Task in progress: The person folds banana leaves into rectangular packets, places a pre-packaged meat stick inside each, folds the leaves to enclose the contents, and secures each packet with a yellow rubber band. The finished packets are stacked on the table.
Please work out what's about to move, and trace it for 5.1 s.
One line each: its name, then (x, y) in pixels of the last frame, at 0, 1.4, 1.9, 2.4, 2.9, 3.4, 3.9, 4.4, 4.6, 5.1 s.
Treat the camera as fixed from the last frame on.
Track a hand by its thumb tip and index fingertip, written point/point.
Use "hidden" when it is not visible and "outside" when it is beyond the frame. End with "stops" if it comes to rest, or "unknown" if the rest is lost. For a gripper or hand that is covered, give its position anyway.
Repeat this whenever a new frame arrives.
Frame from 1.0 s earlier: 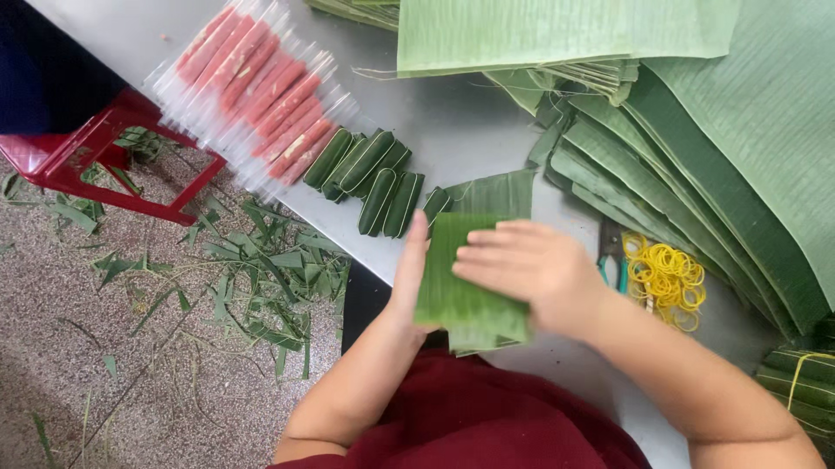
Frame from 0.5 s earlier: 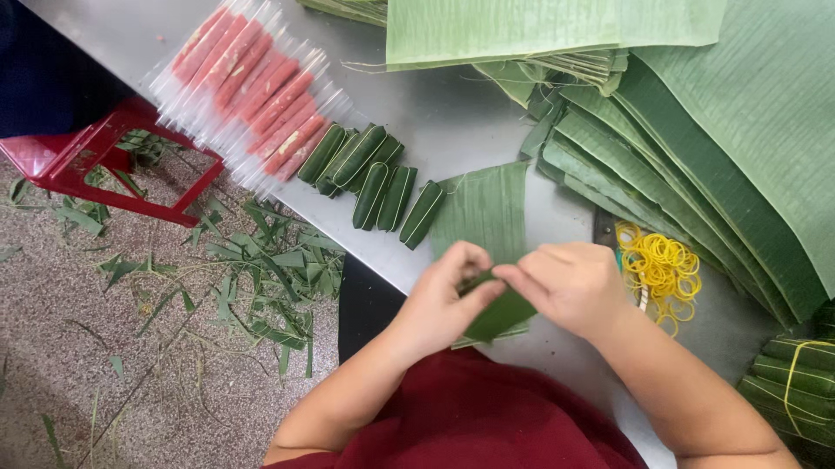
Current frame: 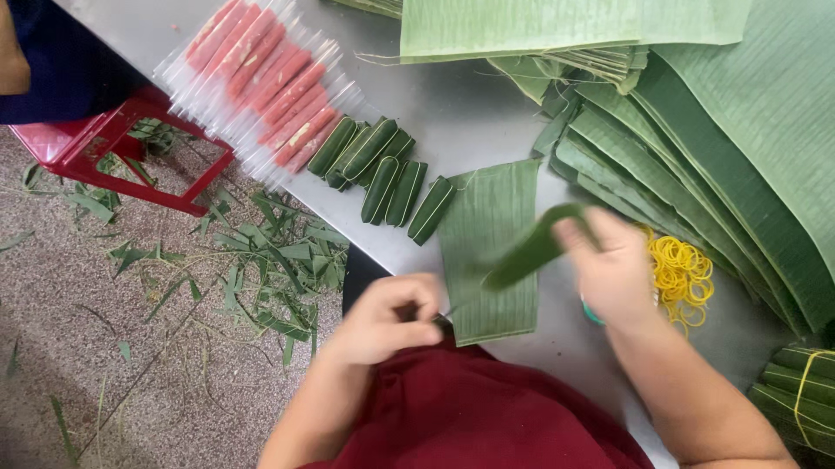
small light green banana leaf piece: (535, 248) (489, 243) (492, 243) (493, 236) (485, 232) (486, 267) (488, 251) (492, 254) (494, 262) hidden
large dark green banana leaf wrapper: (488, 250) (488, 250) (488, 250) (488, 250) (488, 250) (489, 245) (487, 274) (497, 272) (498, 277) (494, 247)
left hand: (443, 326)/(420, 315) (438, 257)/(456, 252) (481, 296)/(476, 271) (485, 275)/(483, 255) (483, 305)/(486, 286) (481, 325)/(492, 302) (480, 267)/(478, 260) (491, 304)/(489, 284) (487, 289)/(484, 268) (486, 263)/(485, 243)
right hand: (552, 235)/(544, 226) (514, 269)/(512, 284) (507, 300)/(505, 273) (509, 281)/(506, 260) (512, 262)/(499, 237) (513, 315)/(500, 277) (505, 281)/(506, 255) (505, 299)/(505, 268) (505, 292)/(509, 268) (502, 264)/(503, 239)

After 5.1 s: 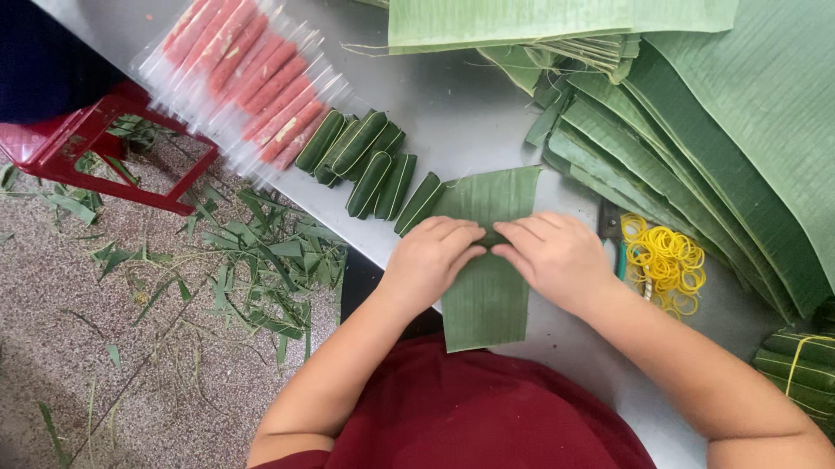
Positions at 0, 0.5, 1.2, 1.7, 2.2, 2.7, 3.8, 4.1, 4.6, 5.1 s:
large dark green banana leaf wrapper: (489, 237) (480, 247) (482, 228) (497, 283) (485, 267) (491, 275) (520, 279) (533, 305) (543, 322) (551, 297)
left hand: (482, 253)/(480, 233) (478, 266)/(476, 236) (478, 250)/(470, 214) (508, 299)/(499, 262) (506, 284)/(484, 227) (503, 320)/(487, 239) (502, 316)/(527, 241) (514, 338)/(533, 256) (534, 366)/(544, 277) (544, 347)/(546, 249)
right hand: (498, 254)/(498, 228) (499, 261)/(493, 244) (494, 248)/(485, 216) (514, 270)/(495, 218) (489, 319)/(479, 261) (506, 327)/(494, 259) (530, 257)/(516, 245) (542, 271)/(536, 261) (646, 252)/(663, 242) (679, 249)/(681, 251)

